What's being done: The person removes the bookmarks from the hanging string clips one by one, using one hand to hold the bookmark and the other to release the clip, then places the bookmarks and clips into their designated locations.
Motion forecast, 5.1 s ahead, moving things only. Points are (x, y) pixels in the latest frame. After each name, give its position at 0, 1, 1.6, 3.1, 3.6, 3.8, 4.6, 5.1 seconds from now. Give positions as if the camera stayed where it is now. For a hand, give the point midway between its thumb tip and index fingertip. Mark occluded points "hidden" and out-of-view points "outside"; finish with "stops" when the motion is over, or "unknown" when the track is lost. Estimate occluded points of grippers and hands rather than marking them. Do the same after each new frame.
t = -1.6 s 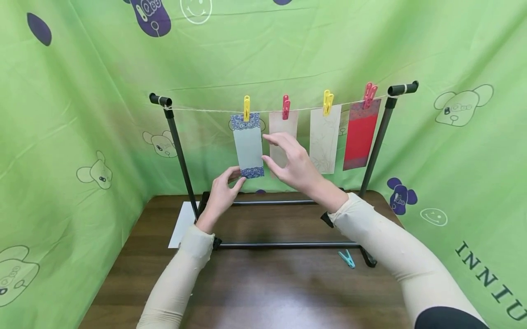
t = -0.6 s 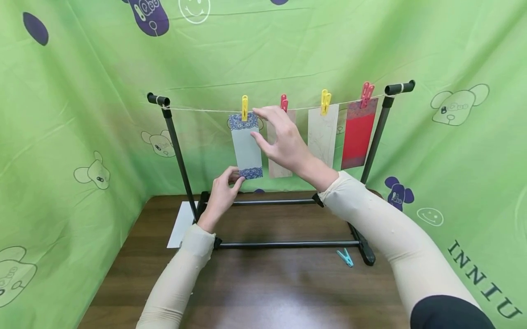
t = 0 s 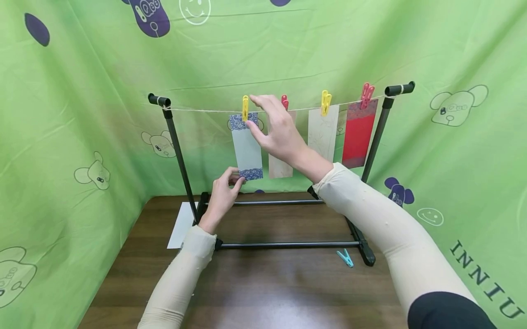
light blue bookmark with patterned ends: (248, 147) (247, 148) (245, 148) (241, 153) (240, 157) (240, 157) (235, 162) (234, 165)
yellow clothespin: (245, 108) (245, 109) (243, 110) (247, 109) (258, 115) (259, 119) (267, 137) (272, 148)
left hand: (257, 175) (256, 175) (256, 175) (251, 181) (250, 186) (250, 186) (246, 190) (245, 193)
right hand: (262, 110) (258, 100) (256, 107) (262, 109) (272, 115) (274, 121) (279, 135) (285, 149)

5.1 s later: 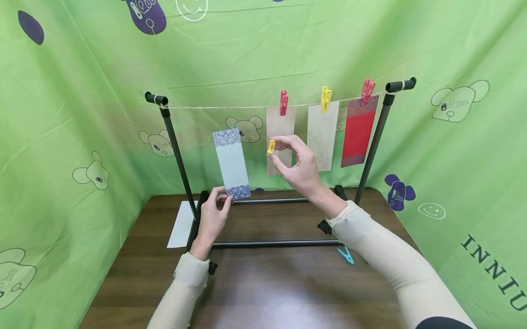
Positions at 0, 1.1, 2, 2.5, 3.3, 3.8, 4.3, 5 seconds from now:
light blue bookmark with patterned ends: (232, 164) (232, 176) (229, 185) (226, 187) (211, 194) (204, 197) (197, 200) (190, 205)
yellow clothespin: (271, 147) (280, 170) (289, 182) (293, 189) (305, 195) (309, 199) (312, 205) (314, 212)
left hand: (244, 193) (243, 204) (240, 212) (236, 215) (222, 221) (214, 225) (209, 228) (202, 233)
right hand: (284, 148) (292, 171) (302, 184) (306, 191) (318, 197) (321, 201) (324, 207) (327, 214)

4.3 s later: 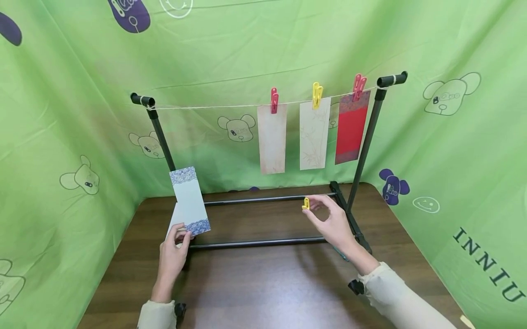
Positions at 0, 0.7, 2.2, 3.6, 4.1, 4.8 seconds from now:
light blue bookmark with patterned ends: (190, 202) (183, 207) (165, 211) (165, 214) (167, 218) (171, 225)
yellow clothespin: (306, 204) (309, 211) (320, 229) (329, 245) (329, 248) (329, 250)
left hand: (203, 230) (196, 235) (180, 239) (169, 237) (169, 237) (170, 241)
right hand: (319, 205) (322, 212) (332, 230) (341, 245) (341, 249) (341, 251)

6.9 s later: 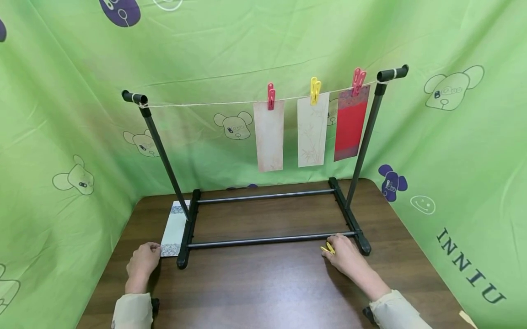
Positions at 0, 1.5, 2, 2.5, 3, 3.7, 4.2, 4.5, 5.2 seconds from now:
left hand: (173, 247) (191, 235) (200, 230) (213, 226) (222, 221) (232, 214) (241, 208) (246, 204) (252, 196)
right hand: (339, 250) (332, 232) (327, 226) (325, 221) (324, 215) (322, 209) (319, 205) (317, 203) (313, 195)

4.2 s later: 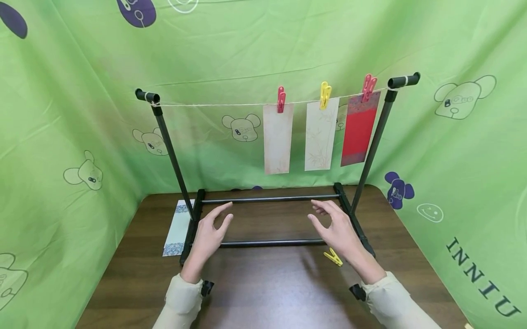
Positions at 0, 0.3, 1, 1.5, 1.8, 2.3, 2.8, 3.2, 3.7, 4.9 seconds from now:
left hand: (246, 209) (251, 205) (257, 198) (257, 192) (258, 190) (261, 183) (263, 179) (267, 176) (272, 176) (280, 172)
right hand: (324, 209) (322, 207) (319, 199) (319, 193) (318, 189) (317, 181) (314, 176) (313, 170) (311, 162) (304, 149)

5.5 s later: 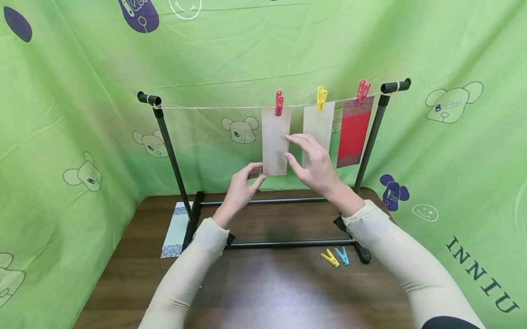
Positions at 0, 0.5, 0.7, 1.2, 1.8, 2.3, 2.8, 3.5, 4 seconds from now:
right hand: (299, 146) (299, 139) (300, 135) (298, 121) (299, 104) (293, 99) stops

